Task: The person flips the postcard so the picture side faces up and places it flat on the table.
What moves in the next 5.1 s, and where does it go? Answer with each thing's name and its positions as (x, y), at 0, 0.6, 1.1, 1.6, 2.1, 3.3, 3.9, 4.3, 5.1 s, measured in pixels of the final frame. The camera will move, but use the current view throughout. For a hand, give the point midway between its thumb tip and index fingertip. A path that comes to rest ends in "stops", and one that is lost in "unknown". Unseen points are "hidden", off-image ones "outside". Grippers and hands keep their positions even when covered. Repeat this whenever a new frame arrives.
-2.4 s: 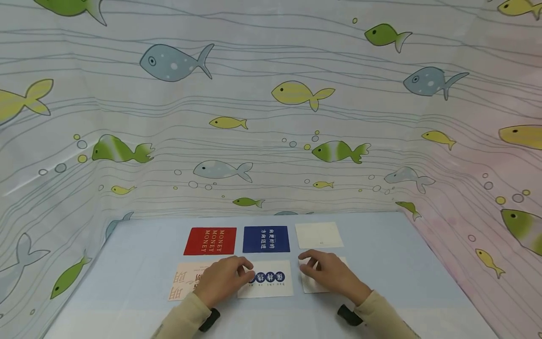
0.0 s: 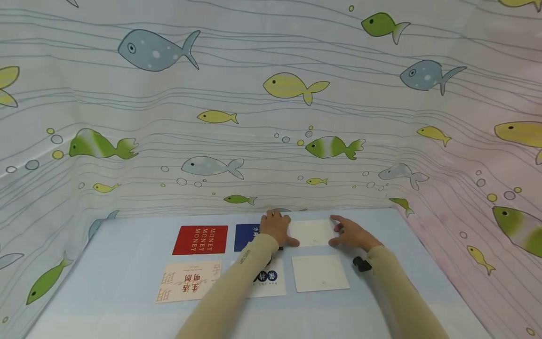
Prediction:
left hand: (289, 233) (290, 232) (287, 224) (288, 225) (291, 223) (296, 227) (295, 247) (293, 252) (292, 245)
right hand: (326, 232) (325, 233) (327, 229) (330, 224) (331, 225) (332, 224) (332, 245) (331, 249) (329, 244)

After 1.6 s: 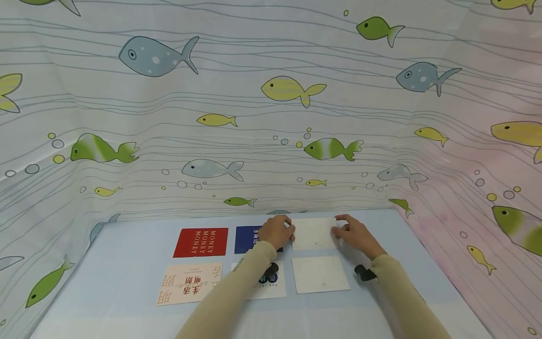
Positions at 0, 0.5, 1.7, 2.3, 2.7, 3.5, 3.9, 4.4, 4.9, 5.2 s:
left hand: (288, 226) (291, 224) (295, 228) (295, 249) (293, 253) (292, 246) (292, 245) (291, 245) (291, 242) (294, 242)
right hand: (329, 225) (331, 226) (332, 225) (332, 245) (331, 250) (329, 245) (328, 244) (328, 244) (329, 241) (333, 240)

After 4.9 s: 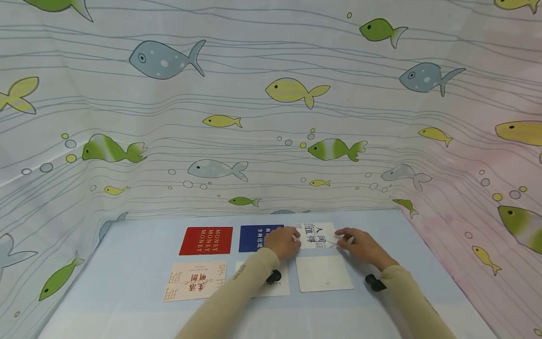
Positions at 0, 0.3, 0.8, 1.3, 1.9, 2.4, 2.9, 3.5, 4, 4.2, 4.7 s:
red postcard with Chinese characters and white back: (324, 273) (324, 273) (324, 273) (324, 273) (325, 272) (325, 270) (325, 269) (326, 264) (328, 259) (328, 264) (327, 274)
left hand: (295, 241) (298, 241) (301, 267) (299, 271) (298, 260) (299, 258) (299, 258) (302, 253) (305, 257) (306, 266) (308, 290)
right hand: (332, 241) (337, 239) (335, 255) (336, 266) (339, 264) (340, 258) (342, 258) (342, 255) (346, 254) (346, 261) (349, 282)

